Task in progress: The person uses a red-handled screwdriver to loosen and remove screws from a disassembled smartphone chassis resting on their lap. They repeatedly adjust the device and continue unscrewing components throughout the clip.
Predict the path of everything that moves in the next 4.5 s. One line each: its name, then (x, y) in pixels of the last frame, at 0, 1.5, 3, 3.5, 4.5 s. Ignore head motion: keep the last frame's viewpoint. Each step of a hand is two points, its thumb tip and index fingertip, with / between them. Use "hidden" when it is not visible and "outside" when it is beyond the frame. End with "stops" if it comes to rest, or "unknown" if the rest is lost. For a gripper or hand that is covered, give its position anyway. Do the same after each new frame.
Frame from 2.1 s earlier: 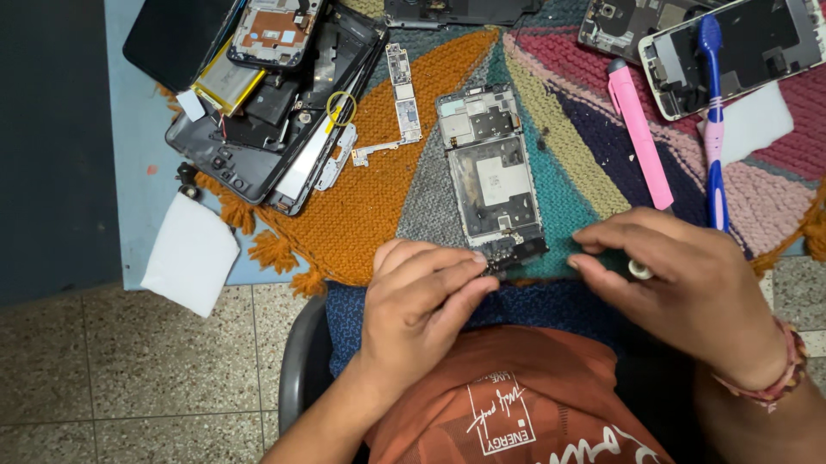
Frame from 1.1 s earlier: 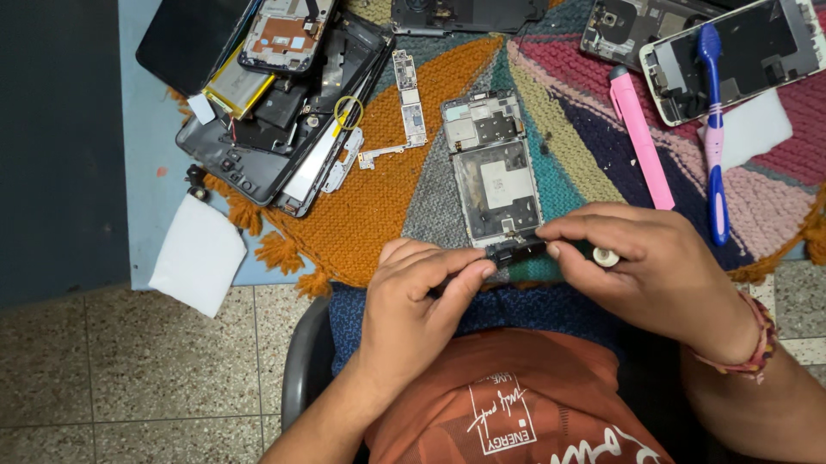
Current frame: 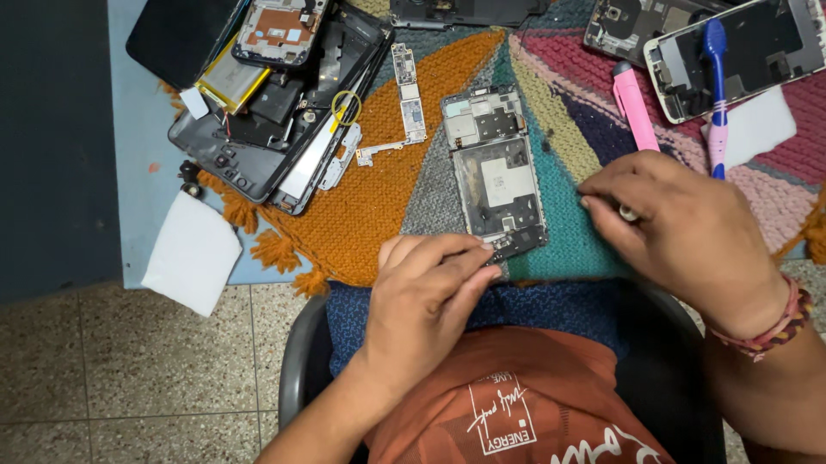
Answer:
red-handled screwdriver: (617, 209) (592, 256) hidden (590, 267) (582, 260)
left hand: (495, 279)/(488, 258) (500, 269)/(501, 248) (484, 265)/(488, 247) (487, 266)/(490, 248) (480, 265)/(489, 249)
right hand: (587, 208)/(591, 191) (549, 255)/(549, 237) (555, 266)/(546, 243) (549, 256)/(553, 240) (541, 254)/(544, 227)

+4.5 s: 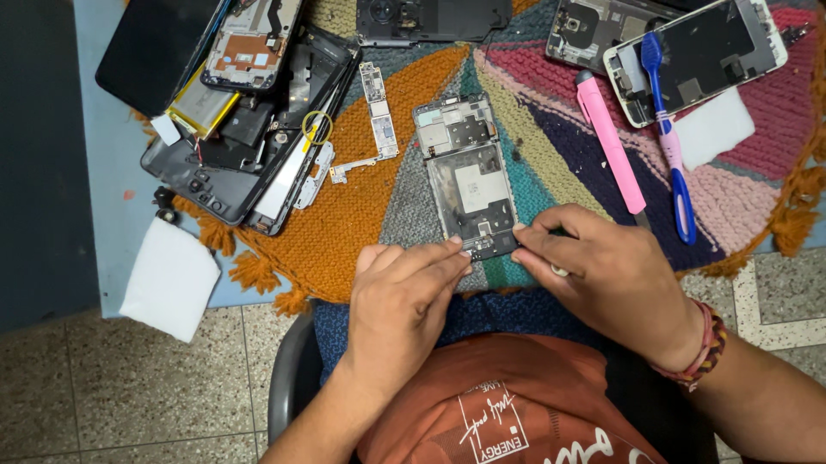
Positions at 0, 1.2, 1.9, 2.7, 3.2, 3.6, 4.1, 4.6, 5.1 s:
red-handled screwdriver: (556, 267) (560, 267) (627, 221) (555, 245) (550, 246) (548, 248) (557, 264) (562, 262) (566, 259)
left hand: (458, 277)/(465, 260) (472, 300)/(485, 255) (481, 297)/(497, 245) (479, 270)/(480, 235) (468, 278)/(476, 233) (469, 277)/(477, 236) (473, 270)/(480, 237) (480, 277)/(476, 250) (477, 281)/(478, 259)
right hand: (518, 262)/(518, 236) (541, 263)/(523, 237) (578, 229)/(570, 195) (533, 256)/(528, 228) (528, 258)/(523, 221) (528, 259)/(516, 226) (522, 269)/(520, 249) (529, 269)/(527, 251) (530, 262)/(536, 240)

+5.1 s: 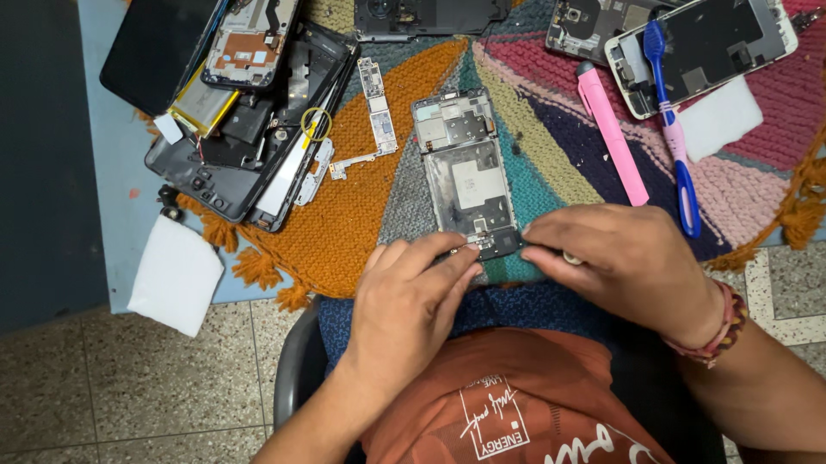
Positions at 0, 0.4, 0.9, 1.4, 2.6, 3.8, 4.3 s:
right hand: (529, 257)/(534, 234) (530, 256)/(536, 234) (525, 252)/(530, 235) (524, 253)/(527, 236) (523, 251)/(526, 232) (522, 252)/(515, 228) (521, 252)/(514, 230)

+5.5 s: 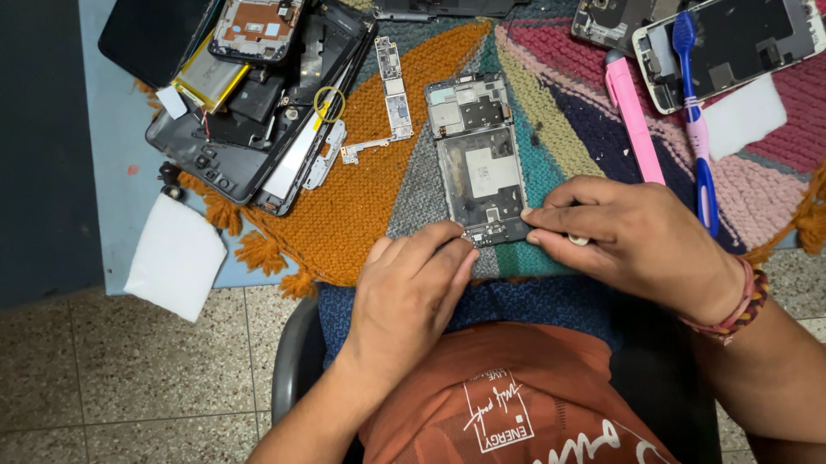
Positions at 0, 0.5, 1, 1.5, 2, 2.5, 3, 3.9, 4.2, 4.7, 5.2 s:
red-handled screwdriver: (572, 237) (570, 240) (572, 244) (572, 243) (570, 237) (663, 183) (661, 196) (629, 231) (612, 229) (603, 228) (602, 230)
left hand: (472, 263)/(469, 247) (466, 270)/(487, 237) (468, 272)/(485, 235) (467, 271)/(483, 232) (483, 286)/(509, 240) (481, 281)/(512, 236) (489, 288)/(503, 233) (493, 282)/(513, 229) stops
right hand: (536, 246)/(528, 221) (535, 248)/(527, 223) (535, 249)/(527, 226) (533, 248)/(528, 226) (537, 249)/(532, 225) (647, 195)/(632, 147) (675, 193)/(685, 160) (618, 244)/(651, 186) (597, 246)/(617, 190) (595, 251)/(609, 192) (593, 253)/(606, 195)

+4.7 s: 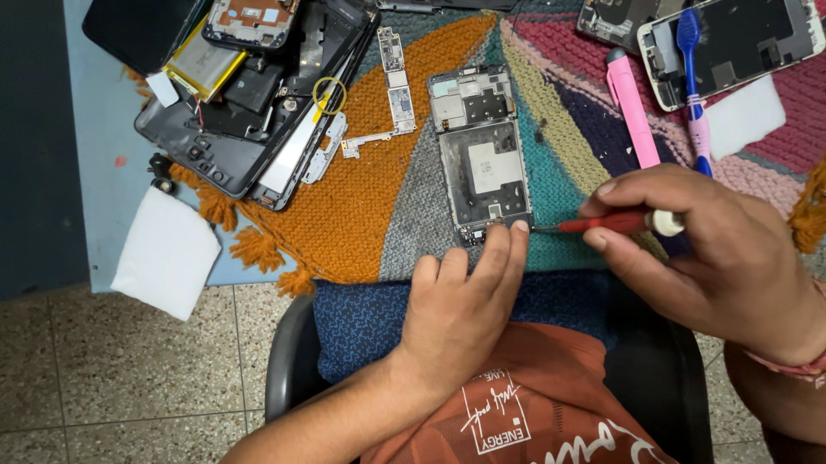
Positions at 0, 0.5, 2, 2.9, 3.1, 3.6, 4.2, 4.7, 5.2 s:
red-handled screwdriver: (610, 223) (609, 225) (564, 225) (560, 227) (560, 228) (568, 225) (552, 229) hidden hidden
right hand: (601, 246)/(617, 187) (599, 247)/(615, 191) (569, 267)/(563, 220) (567, 269)/(573, 231) (574, 260)/(583, 221) (583, 259)/(591, 215) (598, 261)/(567, 226) (590, 265)/(560, 219) (582, 265)/(543, 218)

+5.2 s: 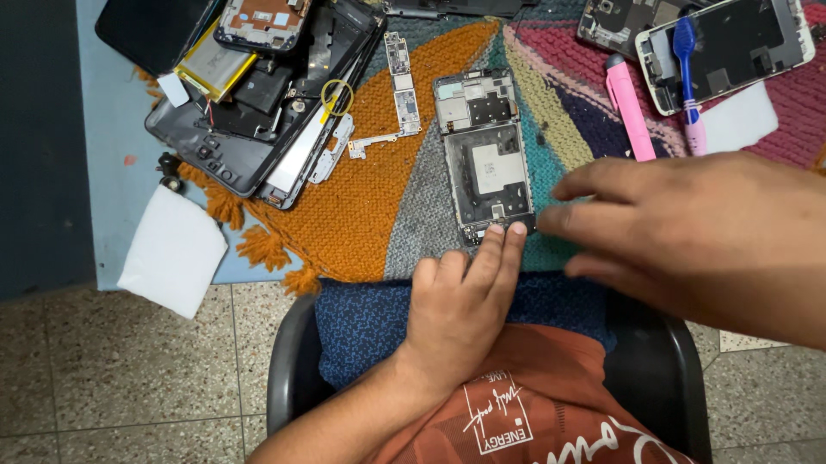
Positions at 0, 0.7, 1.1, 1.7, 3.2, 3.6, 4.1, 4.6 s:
red-handled screwdriver: hidden (616, 220) (592, 181) (545, 171) stops
right hand: (583, 265)/(545, 219) (591, 255)/(586, 191) (575, 172)/(595, 89) (550, 253)/(546, 230) (541, 237)/(546, 222) (539, 243)/(545, 223) (533, 239)/(547, 217) (551, 236)/(554, 212)

